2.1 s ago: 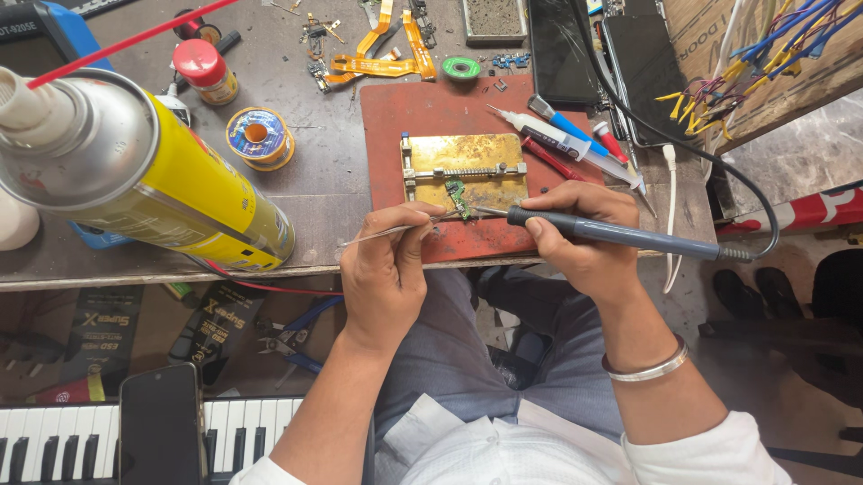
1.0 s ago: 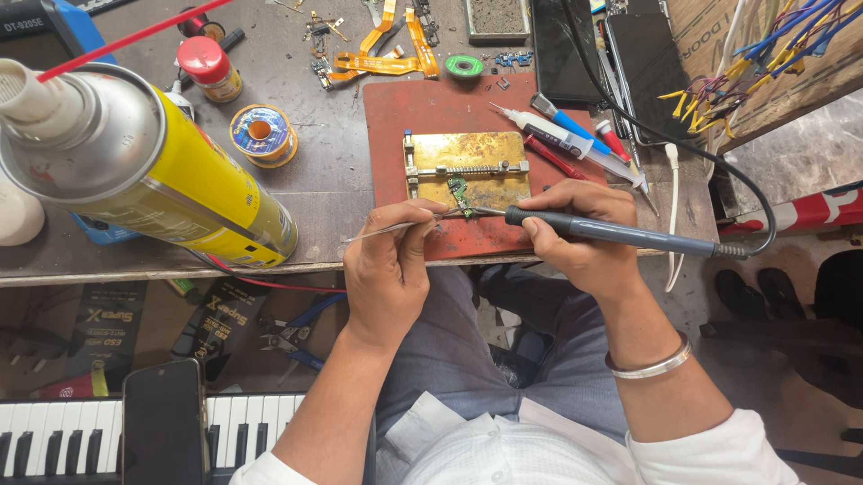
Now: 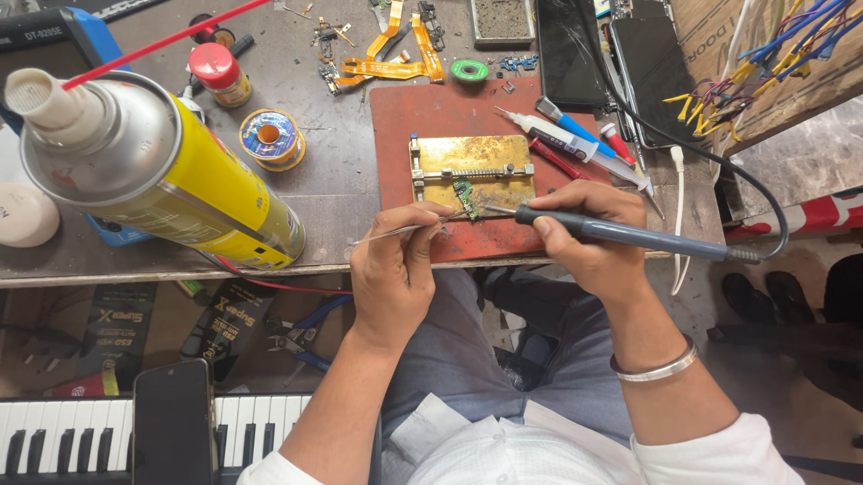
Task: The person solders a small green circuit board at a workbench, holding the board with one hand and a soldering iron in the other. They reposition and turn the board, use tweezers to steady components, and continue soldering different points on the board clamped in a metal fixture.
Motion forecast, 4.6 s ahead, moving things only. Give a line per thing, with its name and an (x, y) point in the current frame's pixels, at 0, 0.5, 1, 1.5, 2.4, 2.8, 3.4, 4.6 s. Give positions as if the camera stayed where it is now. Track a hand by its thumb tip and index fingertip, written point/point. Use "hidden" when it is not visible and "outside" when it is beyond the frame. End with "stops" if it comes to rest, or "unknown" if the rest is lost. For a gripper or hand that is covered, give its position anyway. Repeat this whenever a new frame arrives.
blue-grey soldering iron: (620, 233) (614, 228) (607, 218) (603, 211) (608, 218) (609, 218) (613, 222) (609, 251)
metal tweezers: (406, 228) (399, 227) (354, 207) (445, 153) (466, 176) (437, 177) (415, 179) (402, 219)
left hand: (432, 221)/(428, 216) (428, 219)/(422, 212) (381, 202)/(387, 204) (466, 207)/(441, 190) (454, 207)/(450, 201) (446, 216)/(441, 202) (444, 212)/(425, 197) (425, 214)/(429, 206)
right hand: (542, 220)/(539, 203) (545, 206)/(543, 185) (543, 194)/(539, 172) (541, 189)/(537, 167) (546, 195)/(543, 173) (546, 197)/(543, 175) (547, 197)/(545, 175) (515, 220)/(520, 207)

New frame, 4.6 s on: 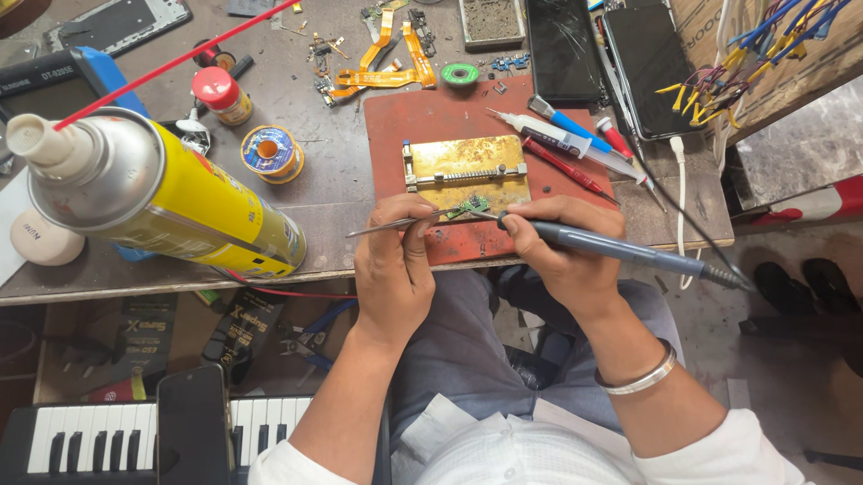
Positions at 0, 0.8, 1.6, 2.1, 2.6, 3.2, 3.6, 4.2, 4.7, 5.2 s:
blue-grey soldering iron: (610, 247) (594, 259) (597, 255) (597, 253) (597, 247) (596, 248) (595, 247) (604, 242) (521, 129) (422, 86)
right hand: (513, 219)/(518, 206) (498, 222)/(509, 211) (499, 220)/(509, 210) (499, 220)/(508, 209) (497, 217)/(506, 205) (495, 216)/(507, 204) (497, 215)/(507, 204) (510, 208)/(517, 198) (437, 147)/(436, 126) (363, 116)/(365, 112)

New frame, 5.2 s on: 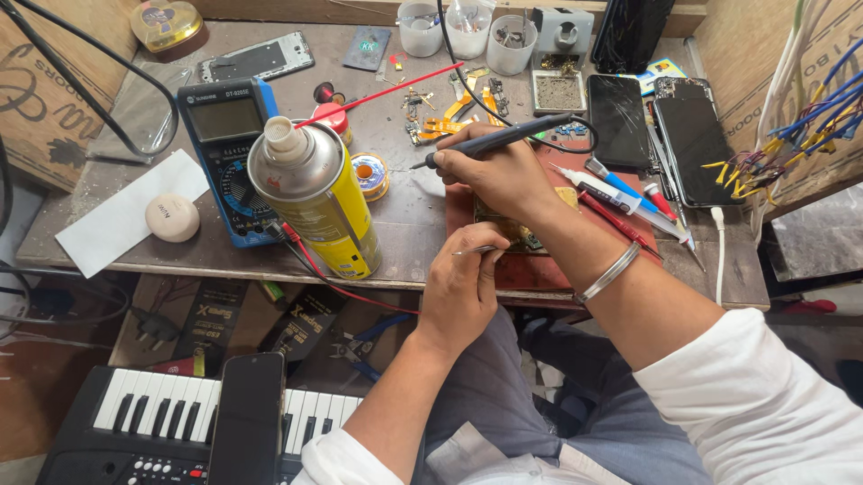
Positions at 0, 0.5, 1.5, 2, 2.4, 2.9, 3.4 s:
blue-grey soldering iron: (494, 139) (483, 142) (487, 140) (665, 274) (649, 289) (640, 292) (641, 291)
right hand: (440, 157)/(440, 154) (433, 161)/(436, 156) (437, 153)/(438, 146) (578, 246)/(585, 235) (562, 258)/(571, 249) stops

